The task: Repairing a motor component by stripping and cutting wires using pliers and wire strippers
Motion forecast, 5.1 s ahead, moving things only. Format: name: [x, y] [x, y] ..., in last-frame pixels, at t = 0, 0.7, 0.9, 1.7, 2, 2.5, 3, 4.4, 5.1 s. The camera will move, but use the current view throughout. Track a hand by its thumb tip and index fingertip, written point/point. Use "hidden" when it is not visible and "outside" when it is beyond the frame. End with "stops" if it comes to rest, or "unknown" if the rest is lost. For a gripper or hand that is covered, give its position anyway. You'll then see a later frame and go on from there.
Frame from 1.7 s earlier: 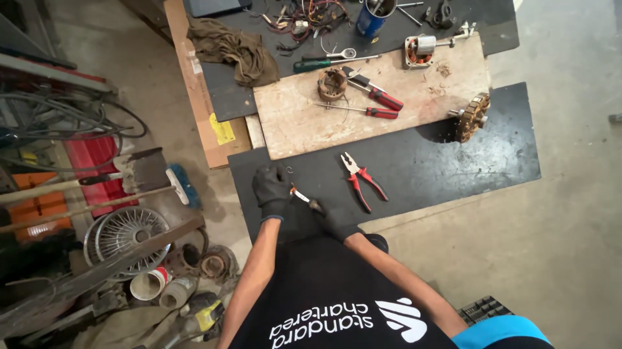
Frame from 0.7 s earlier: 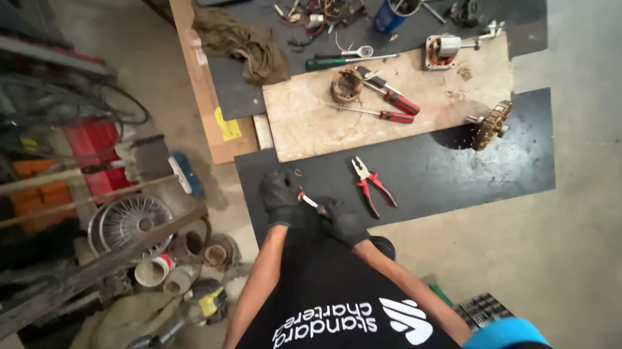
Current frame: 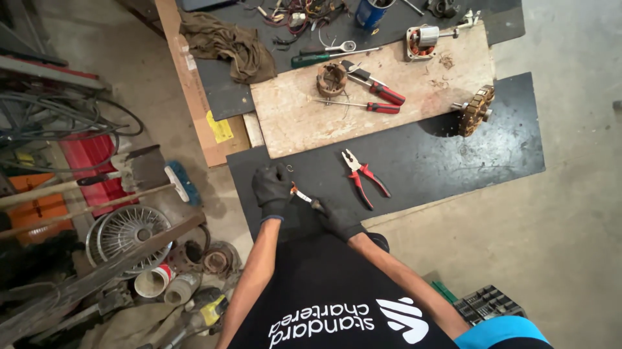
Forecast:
right hand: [314, 213]/[316, 194] [313, 220]/[317, 205] [315, 212]/[316, 198] [311, 218]/[316, 199] [312, 219]/[319, 203] [312, 208]/[313, 189] [305, 204]/[311, 192] [307, 210]/[317, 197] [311, 219]/[317, 199]

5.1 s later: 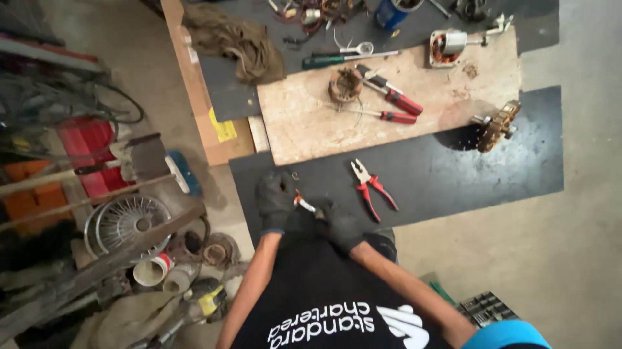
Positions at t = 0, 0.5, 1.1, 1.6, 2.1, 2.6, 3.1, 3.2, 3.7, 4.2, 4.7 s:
right hand: [314, 229]/[321, 208] [318, 224]/[322, 205] [315, 219]/[318, 201] [319, 221]/[322, 202] [320, 217]/[324, 200] [322, 219]/[324, 202] [315, 218]/[319, 203] [312, 219]/[318, 205] [315, 217]/[322, 205] [319, 228]/[324, 208] [320, 226]/[323, 208]

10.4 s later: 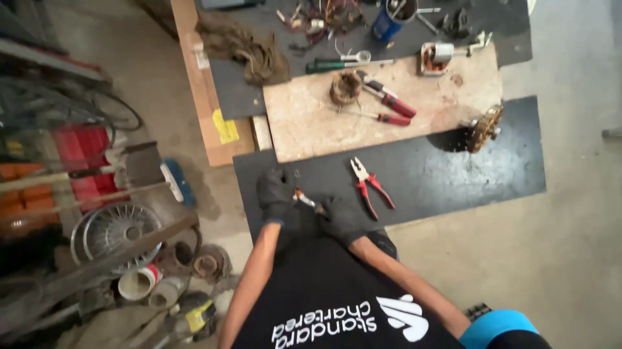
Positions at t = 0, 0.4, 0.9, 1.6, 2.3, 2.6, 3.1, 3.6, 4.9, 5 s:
small motor stator with orange copper windings: [296, 194] [301, 195] [299, 196] [296, 198] [274, 214] [274, 217] [271, 218] [269, 218] [267, 214] [268, 211]
dark-handled diagonal wire cutters: [318, 207] [320, 209] [318, 211] [319, 213] [332, 203] [317, 196] [327, 210] stops
left hand: [287, 171]/[288, 186] [293, 172]/[291, 187] [290, 173]/[288, 186] [286, 178]/[285, 191] [284, 219]/[272, 216] [290, 223]/[268, 202] [276, 218]/[271, 201] [286, 223]/[272, 202] [272, 208]/[259, 215] [273, 212]/[260, 213]
right hand: [318, 224]/[323, 206] [321, 217]/[323, 195] [316, 223]/[321, 208] [318, 224]/[321, 209] [330, 207]/[340, 194] [314, 218]/[311, 193] [271, 235]/[267, 203] [272, 234]/[265, 203] [328, 225]/[327, 213] [329, 221]/[331, 210]

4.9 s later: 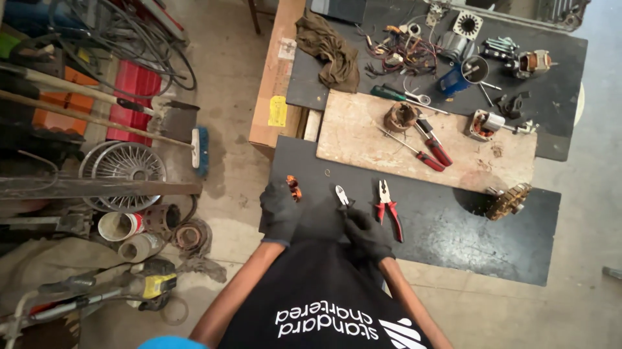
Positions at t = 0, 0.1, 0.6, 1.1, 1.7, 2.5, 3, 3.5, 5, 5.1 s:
small motor stator with orange copper windings: [293, 189] [293, 188] [290, 198] [294, 216] [303, 223] [294, 195] [285, 201] [285, 210] [291, 208] [290, 204]
red-handled screwdriver: [418, 154] [418, 154] [418, 154] [418, 154] [418, 154] [418, 154] [412, 166] [333, 243] [315, 230] [315, 225]
left hand: [298, 186]/[284, 188] [296, 192]/[285, 188] [298, 190]/[285, 187] [294, 215]/[292, 200] [299, 203]/[311, 207] [288, 185]/[286, 181] [282, 189]/[277, 192] [295, 218]/[277, 195] [302, 212]/[286, 197] [301, 211]/[285, 197]
right hand: [342, 222]/[344, 212] [345, 218]/[348, 210] [347, 222]/[346, 215] [359, 220]/[362, 213] [372, 215]/[376, 208] [409, 176]/[418, 161] [409, 175]/[416, 169] [336, 249]/[335, 235] [313, 237]/[313, 229] [310, 232]/[312, 229]

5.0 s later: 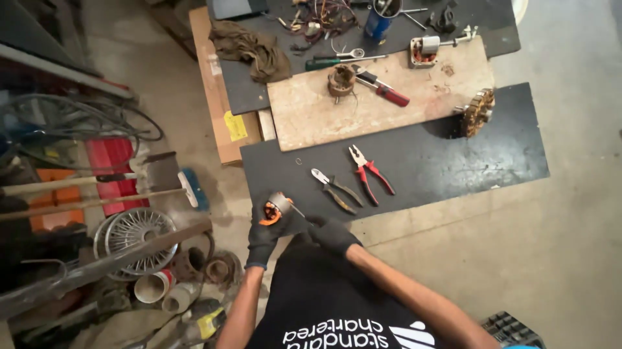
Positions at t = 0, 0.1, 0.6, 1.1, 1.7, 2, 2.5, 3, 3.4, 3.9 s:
small motor stator with orange copper windings: [276, 207] [274, 203] [274, 206] [276, 197] [276, 196] [261, 199] [273, 203] [288, 189] [301, 214] [327, 268]
red-handled combination pliers: [365, 169] [365, 169] [365, 169] [365, 169] [365, 169] [365, 169] [365, 169] [371, 169] [380, 217] [376, 287]
red-handled screwdriver: [305, 217] [304, 212] [298, 221] [303, 211] [302, 205] [347, 174] [397, 161] [398, 170] stops
left hand: [287, 206]/[268, 199] [287, 205]/[268, 199] [289, 205]/[263, 202] [292, 202]/[269, 193] [286, 198]/[274, 194] [264, 197]/[257, 198] [250, 195]/[269, 188] [307, 200]/[279, 172] [317, 227]/[289, 197] [351, 284]/[307, 253]
right hand: [305, 224]/[305, 216] [301, 221]/[305, 217] [296, 227]/[296, 218] [302, 215]/[300, 215] [306, 215]/[304, 217] [350, 187]/[347, 169] [388, 172]/[399, 156] [364, 178]/[372, 178] [389, 255]/[366, 218] [406, 328]/[372, 301]

